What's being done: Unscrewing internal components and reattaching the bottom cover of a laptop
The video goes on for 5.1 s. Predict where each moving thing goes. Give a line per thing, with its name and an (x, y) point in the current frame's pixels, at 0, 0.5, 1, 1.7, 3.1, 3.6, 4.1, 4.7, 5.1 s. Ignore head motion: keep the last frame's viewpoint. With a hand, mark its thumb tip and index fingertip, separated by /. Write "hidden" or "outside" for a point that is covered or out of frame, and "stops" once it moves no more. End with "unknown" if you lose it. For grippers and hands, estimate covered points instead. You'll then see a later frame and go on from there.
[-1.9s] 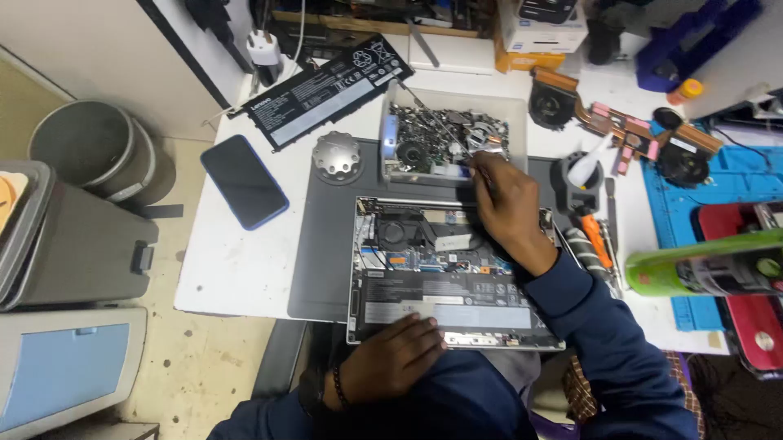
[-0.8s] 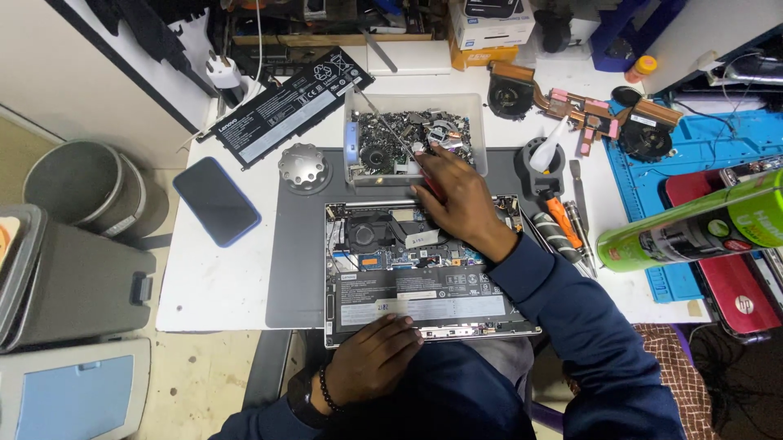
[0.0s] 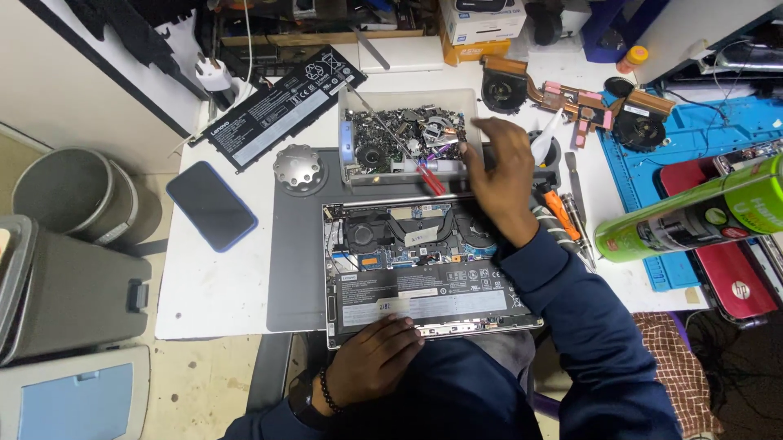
clear plastic tray of screws and parts: (409, 137) (409, 136) (407, 127) (405, 110) (404, 120) stops
silver laptop without bottom cover: (427, 270) (427, 270) (427, 270) (427, 270) (432, 263) (408, 304) (424, 303) (446, 230) (439, 275)
left hand: (411, 357)/(424, 342) (410, 357)/(424, 343) (404, 359)/(419, 347) (401, 359)/(416, 347) (362, 348)/(377, 326) (361, 371)/(377, 341) (398, 317)/(407, 286) (322, 236)/(323, 220) (315, 302)/(319, 287)
right hand: (465, 143)/(474, 123) (463, 135)/(471, 117) (472, 109)/(475, 114) (466, 98)/(473, 97) (499, 325)/(484, 300) (477, 396)/(467, 367) (528, 360)/(560, 342) (561, 268)/(548, 255) (564, 277)/(550, 294)

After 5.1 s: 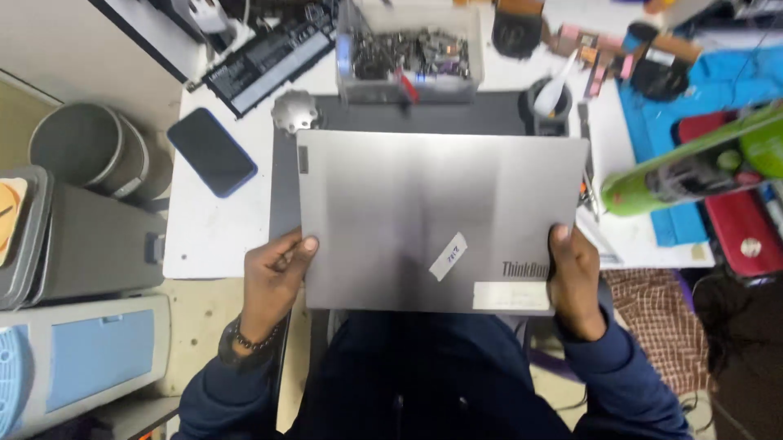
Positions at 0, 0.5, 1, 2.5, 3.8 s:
silver laptop without bottom cover: (438, 221) (434, 241) (440, 262) (413, 218) (409, 219)
left hand: (313, 241)/(318, 228) (331, 258)/(305, 286) (330, 286)/(315, 310) (298, 199)/(329, 173) (394, 222)/(366, 190)
right hand: (563, 223)/(548, 241) (520, 233)/(509, 222) (525, 270)/(521, 245) (505, 212)/(470, 191) (514, 225)/(480, 202)

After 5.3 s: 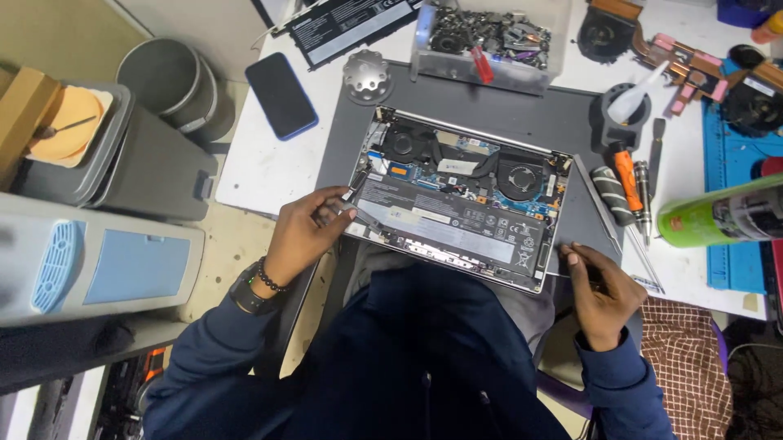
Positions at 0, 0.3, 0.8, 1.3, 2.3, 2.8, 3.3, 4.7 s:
silver laptop without bottom cover: (458, 198) (455, 194) (455, 194) (455, 194) (455, 194) (452, 181) (443, 172) (451, 185)
left hand: (352, 214)/(349, 190) (349, 223)/(335, 202) (357, 228)/(354, 219) (353, 233)/(352, 221) (347, 223)/(350, 219) (343, 237)/(354, 223) (347, 236)/(356, 224) (414, 244)/(418, 241)
right hand: (573, 253)/(575, 248) (572, 250)/(574, 246) (569, 248)/(573, 242) (569, 248)/(571, 242) (399, 283)/(393, 238) (387, 252)/(376, 236) (385, 264)/(384, 256) (463, 289)/(457, 263)

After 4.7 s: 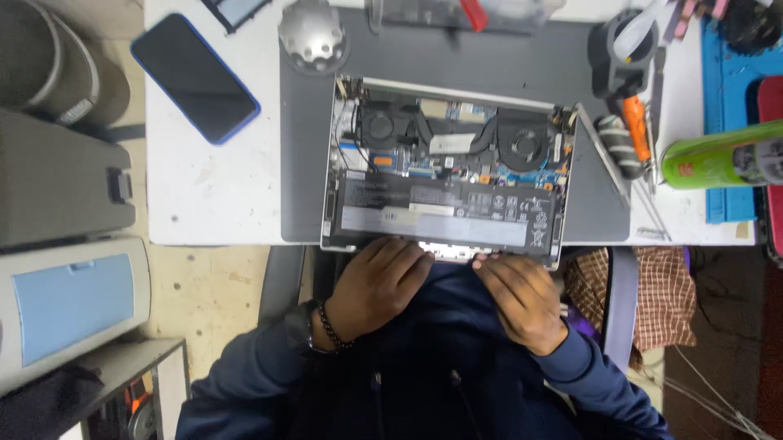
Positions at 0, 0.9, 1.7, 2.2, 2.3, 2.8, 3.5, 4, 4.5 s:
left hand: (427, 260)/(431, 256) (423, 260)/(433, 251) (429, 266)/(438, 256) (429, 262)/(441, 248) (429, 264)/(441, 249) (442, 270)/(447, 252) (440, 273)/(448, 255) (436, 277)/(448, 257) (426, 272)/(437, 258)
right hand: (490, 298)/(474, 267) (497, 294)/(483, 263) (498, 286)/(485, 264) (509, 284)/(491, 269) (509, 287)/(491, 270) (524, 282)/(512, 266) (510, 280)/(492, 259) (492, 268)/(485, 255) (492, 263)/(487, 253)

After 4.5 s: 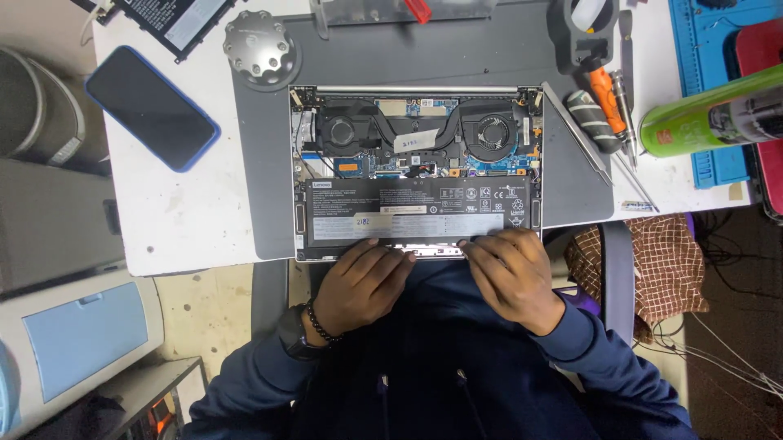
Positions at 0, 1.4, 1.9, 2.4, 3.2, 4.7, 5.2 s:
left hand: (405, 274)/(414, 258) (398, 268)/(403, 260) (399, 266)/(401, 252) (402, 269)/(399, 251) (399, 267)/(398, 252) (414, 275)/(414, 250) (412, 272)/(414, 247)
right hand: (470, 257)/(463, 248) (433, 271)/(418, 253) (430, 268)/(418, 256) (428, 268)/(417, 256) (430, 264)/(431, 252) (447, 269)/(434, 253) (455, 268)/(443, 254)

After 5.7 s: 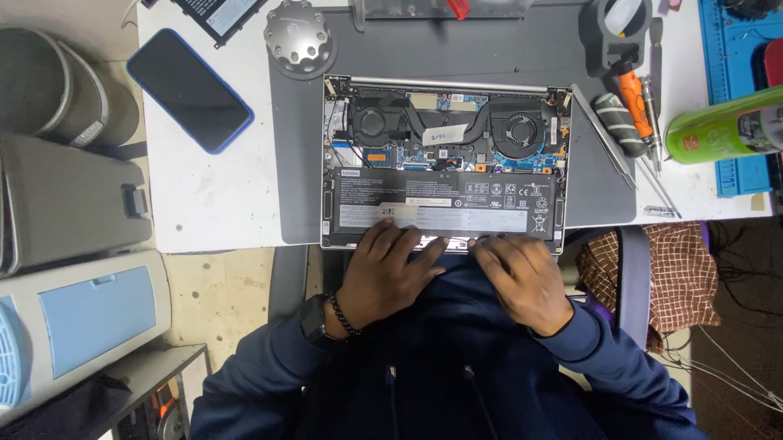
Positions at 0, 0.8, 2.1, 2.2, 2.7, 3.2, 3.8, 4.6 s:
left hand: (444, 264)/(449, 235) (446, 264)/(445, 238) (448, 267)/(454, 242) (450, 267)/(457, 242) (465, 269)/(472, 241) (463, 265)/(472, 242) (456, 269)/(465, 254) (467, 269)/(473, 240)
right hand: (487, 272)/(475, 250) (485, 261)/(492, 246) (491, 267)/(477, 249) (492, 269)/(477, 247) (494, 272)/(479, 249) (492, 268)/(482, 246) stops

